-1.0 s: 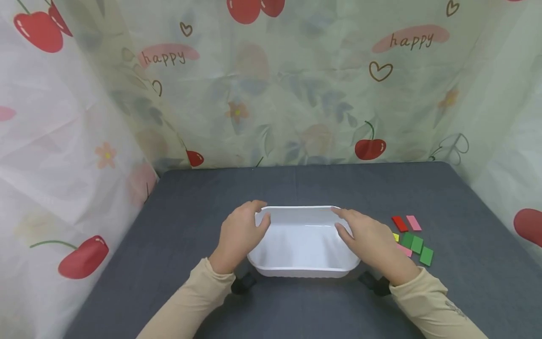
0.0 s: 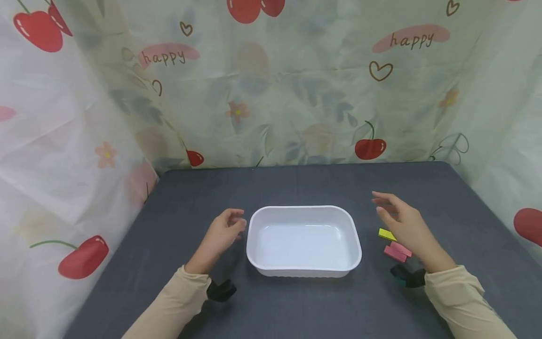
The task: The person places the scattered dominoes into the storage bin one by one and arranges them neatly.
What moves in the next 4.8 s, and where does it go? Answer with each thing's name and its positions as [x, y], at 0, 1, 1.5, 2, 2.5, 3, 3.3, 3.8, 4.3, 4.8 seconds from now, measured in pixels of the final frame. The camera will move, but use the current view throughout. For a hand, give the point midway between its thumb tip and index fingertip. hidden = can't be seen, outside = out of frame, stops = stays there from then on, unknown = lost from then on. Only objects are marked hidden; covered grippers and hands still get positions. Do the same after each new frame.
yellow domino: [387, 234] [387, 234] [388, 235] [387, 233] [384, 231] [381, 230] stops
left hand: [246, 215] [252, 228] stops
right hand: [370, 199] [377, 223] [377, 229] [378, 230] [375, 228] stops

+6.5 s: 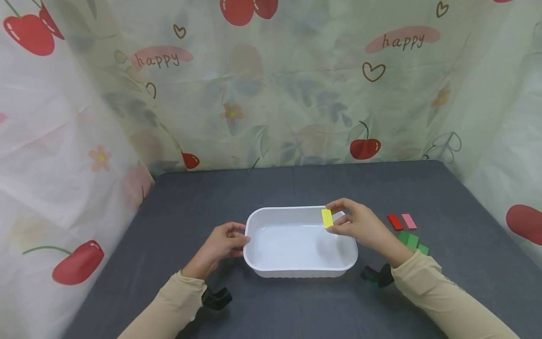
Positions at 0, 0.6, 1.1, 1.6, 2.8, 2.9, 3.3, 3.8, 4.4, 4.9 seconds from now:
yellow domino: [327, 218] [308, 238] [307, 246] [308, 248] [307, 248] [307, 248] [306, 248] [306, 248] [299, 247] [290, 248]
right hand: [325, 217] [307, 237] [306, 243] [306, 247] [305, 245] [307, 244] [312, 245] [310, 247] [304, 247] [293, 244]

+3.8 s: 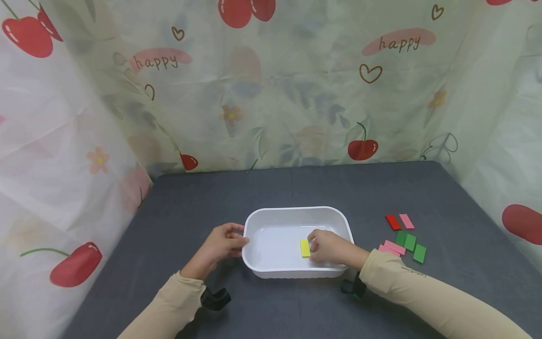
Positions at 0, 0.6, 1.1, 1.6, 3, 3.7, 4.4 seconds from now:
yellow domino: [305, 249] [297, 248] [288, 248] [278, 249] [260, 249] stops
right hand: [309, 247] [303, 247] [292, 245] [285, 242] [267, 243] [264, 241] [305, 212]

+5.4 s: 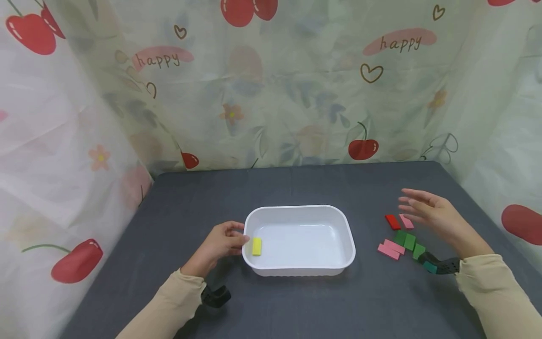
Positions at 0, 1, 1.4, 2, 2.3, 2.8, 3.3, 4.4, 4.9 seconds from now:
pink domino: [406, 222] [406, 222] [406, 222] [405, 220] [406, 219] [402, 205] [383, 191] [325, 218] [307, 235]
right hand: [398, 195] [402, 214] [400, 217] [400, 219] [400, 217] [395, 203] [375, 189] [322, 214] [305, 233]

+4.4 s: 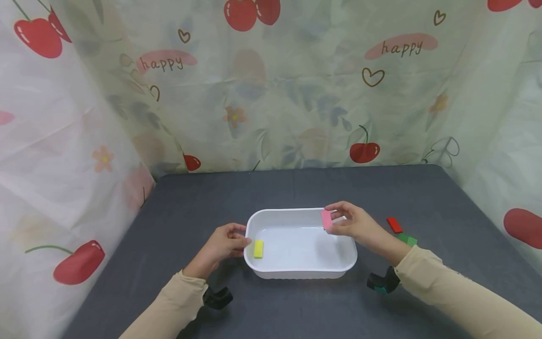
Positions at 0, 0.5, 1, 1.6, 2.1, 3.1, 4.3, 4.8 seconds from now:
pink domino: [327, 220] [309, 238] [306, 246] [306, 248] [304, 249] [304, 249] [284, 250] [273, 250]
right hand: [324, 217] [307, 235] [306, 244] [306, 246] [304, 248] [308, 247] [288, 251] [278, 251]

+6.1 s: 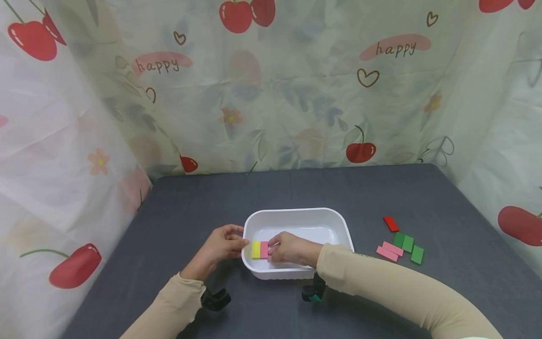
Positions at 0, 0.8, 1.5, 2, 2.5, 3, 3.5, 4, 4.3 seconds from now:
right hand: [268, 251] [291, 224] [355, 199] [380, 229] [393, 250] [392, 250] [386, 254] [378, 249] [375, 253]

